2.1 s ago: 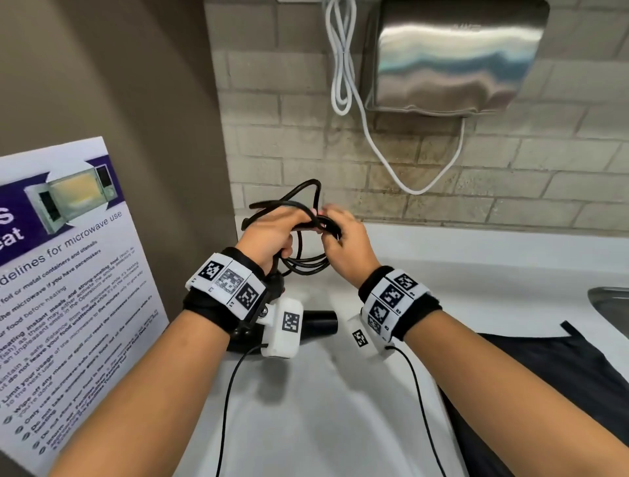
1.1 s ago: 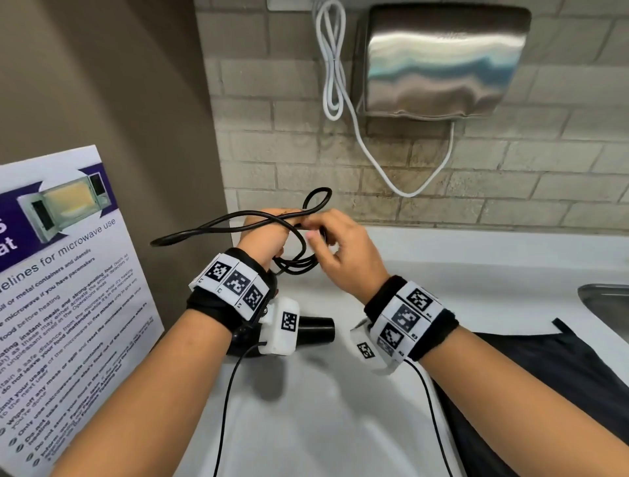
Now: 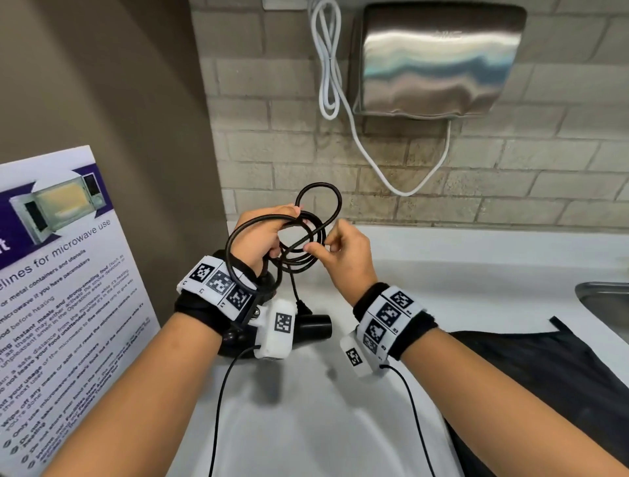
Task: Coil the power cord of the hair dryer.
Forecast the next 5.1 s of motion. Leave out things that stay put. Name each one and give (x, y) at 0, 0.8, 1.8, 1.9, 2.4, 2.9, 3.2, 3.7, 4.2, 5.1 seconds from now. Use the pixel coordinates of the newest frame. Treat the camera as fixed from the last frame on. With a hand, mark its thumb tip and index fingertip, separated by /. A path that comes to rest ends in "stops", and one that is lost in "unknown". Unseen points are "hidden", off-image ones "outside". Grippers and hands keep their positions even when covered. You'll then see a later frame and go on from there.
black power cord: (298, 239) (296, 238) (297, 243) (296, 245) (292, 244) (293, 247) (285, 246) (305, 240) (295, 225) (309, 231)
left hand: (295, 207)/(302, 207) (279, 207)/(293, 204) (286, 212)/(295, 208) (288, 211)/(296, 209) (286, 207)/(299, 205) (299, 220)/(301, 214) (283, 211)/(288, 211) (310, 219)/(313, 202) (284, 196)/(292, 197) (300, 201)/(302, 198)
right hand: (304, 243)/(325, 243) (371, 244)/(365, 251) (333, 202)/(315, 205) (315, 199)/(306, 204) (301, 227)/(297, 204) (290, 240)/(285, 226) (310, 227)/(310, 244) (324, 188)/(322, 191) (352, 202)/(355, 214) (377, 290)/(369, 275)

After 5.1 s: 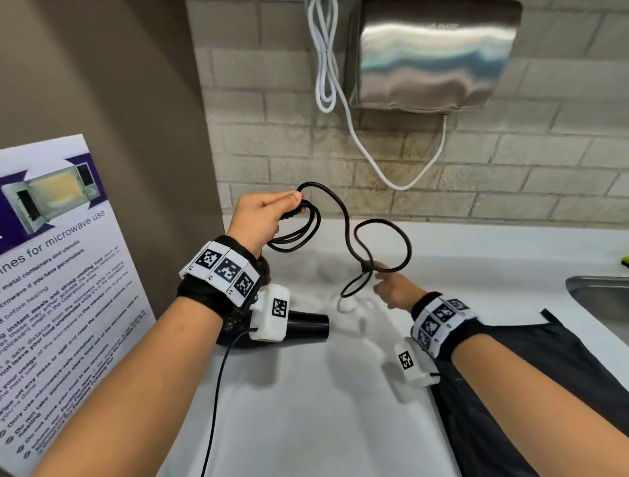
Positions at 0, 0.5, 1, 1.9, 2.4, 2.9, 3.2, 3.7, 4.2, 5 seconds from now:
black power cord: (305, 224) (307, 229) (303, 232) (303, 234) (301, 235) (284, 225) (282, 225) (285, 226) (285, 225) (289, 237)
left hand: (296, 193)/(298, 191) (298, 194)/(300, 193) (298, 199)/(305, 198) (288, 189)/(296, 200) (291, 199)/(296, 199) (279, 195)/(287, 186) (272, 195)/(281, 188) (277, 188)/(284, 183) (263, 186)/(273, 186) (284, 188)/(292, 195)
right hand: (372, 283)/(364, 268) (330, 323)/(322, 320) (352, 317)/(346, 307) (311, 232)/(314, 224) (298, 217)/(290, 196) (380, 261)/(382, 264) (376, 289)/(378, 280) (300, 243)/(286, 236) (367, 277)/(366, 278) (284, 214)/(302, 208)

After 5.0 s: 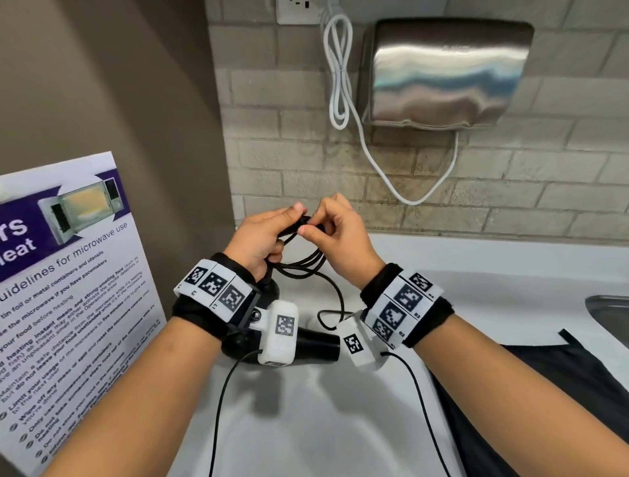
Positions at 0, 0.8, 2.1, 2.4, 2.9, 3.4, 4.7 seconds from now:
black power cord: (302, 251) (307, 248) (327, 238) (319, 233) (306, 228) stops
left hand: (298, 203)/(306, 210) (317, 224)/(316, 217) (328, 231)/(331, 216) (314, 218)/(321, 211) (301, 208)/(308, 223) (301, 209)/(313, 208) (300, 205)/(313, 204)
right hand: (297, 228)/(316, 223) (335, 201)/(336, 212) (398, 326)/(405, 317) (384, 286)/(383, 292) (314, 238)/(315, 229) (327, 246)/(325, 238) (319, 201)/(318, 205)

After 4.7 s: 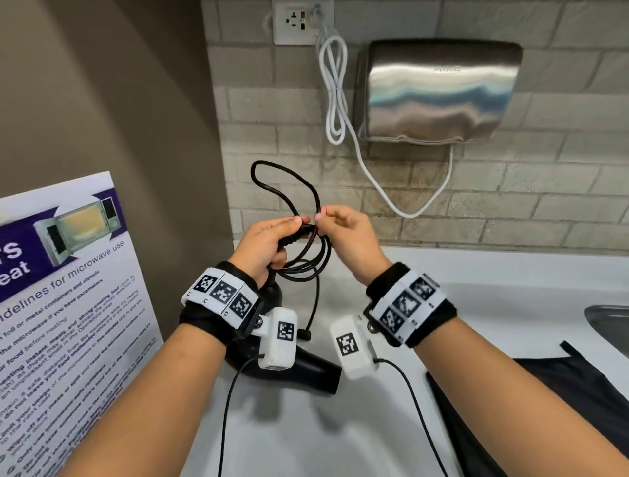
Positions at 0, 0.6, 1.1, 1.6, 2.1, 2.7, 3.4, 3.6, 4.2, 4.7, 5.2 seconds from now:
black power cord: (304, 245) (300, 248) (317, 253) (305, 247) (308, 253) (300, 252) (302, 254) (299, 255) (309, 260) stops
left hand: (298, 221)/(310, 220) (297, 216)/(308, 222) (332, 250)/(331, 240) (294, 209)/(308, 211) (316, 245)/(315, 226) (293, 210)/(308, 221) (296, 214)/(309, 228) (304, 222)/(305, 225) (315, 242)/(330, 232) (304, 233)/(313, 230) (307, 232)/(319, 233)
right hand: (317, 217)/(315, 221) (311, 260)/(309, 262) (323, 197)/(311, 217) (303, 259)/(315, 251) (343, 207)/(338, 193) (303, 246)/(310, 252) (302, 254)/(300, 247) (312, 246)/(315, 259) (326, 211)/(325, 224) (371, 235)/(350, 242) (315, 340)/(287, 305)

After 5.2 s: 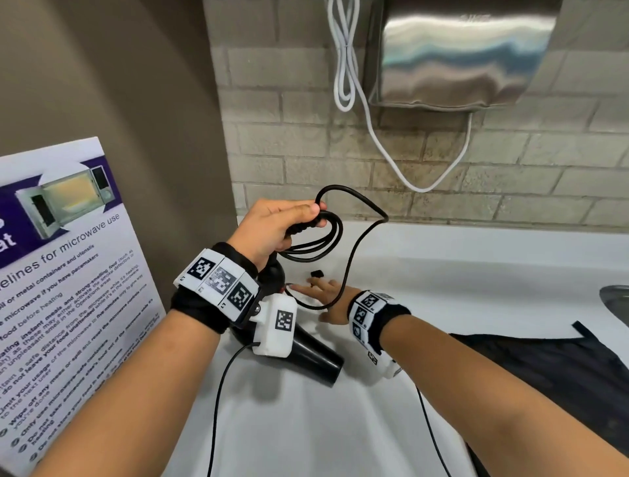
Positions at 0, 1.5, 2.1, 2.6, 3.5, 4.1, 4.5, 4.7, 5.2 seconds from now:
black hair dryer: (288, 343) (299, 340) (292, 328) (285, 333) (290, 343) stops
black power cord: (318, 234) (326, 225) (310, 221) (307, 211) (306, 215) (312, 220) (308, 226) (307, 227) (301, 222)
left hand: (313, 206)/(326, 206) (315, 192)/(328, 202) (308, 197)/(320, 202) (293, 176)/(309, 181) (290, 177)/(306, 184) (303, 168)/(314, 188) (296, 176)/(315, 183) (293, 178)/(313, 185) (285, 178)/(298, 187)
right hand: (321, 317)/(292, 282) (340, 235)/(349, 219) (309, 214)/(315, 194) (330, 234)/(330, 235) (349, 170)/(336, 172) (305, 224)/(330, 194) (300, 235)/(278, 239) (309, 227)/(289, 215) (347, 219)/(344, 221)

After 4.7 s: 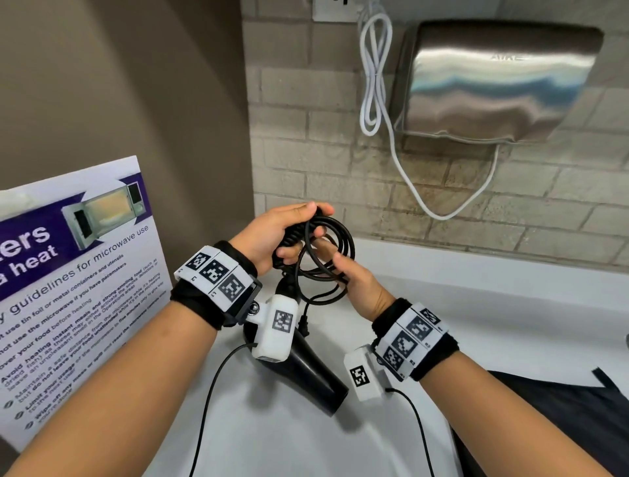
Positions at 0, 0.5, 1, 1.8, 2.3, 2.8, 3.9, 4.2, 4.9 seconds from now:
black power cord: (322, 253) (317, 244) (318, 253) (324, 255) (335, 260) (326, 245) (324, 242) (330, 247) (310, 234)
left hand: (312, 204)/(331, 213) (305, 203)/(317, 213) (316, 226)/(323, 223) (328, 226)/(319, 231) (351, 248)/(359, 239) (320, 215)/(325, 207) (314, 209)/(327, 211) (328, 215)/(343, 216) (292, 200)/(315, 202)
right hand: (324, 253)/(306, 238) (363, 243)/(359, 245) (372, 257)/(372, 267) (354, 233)/(349, 238) (371, 212)/(362, 212) (384, 285)/(381, 302) (396, 253)/(398, 255) (342, 255)/(342, 259) (424, 311)/(422, 315)

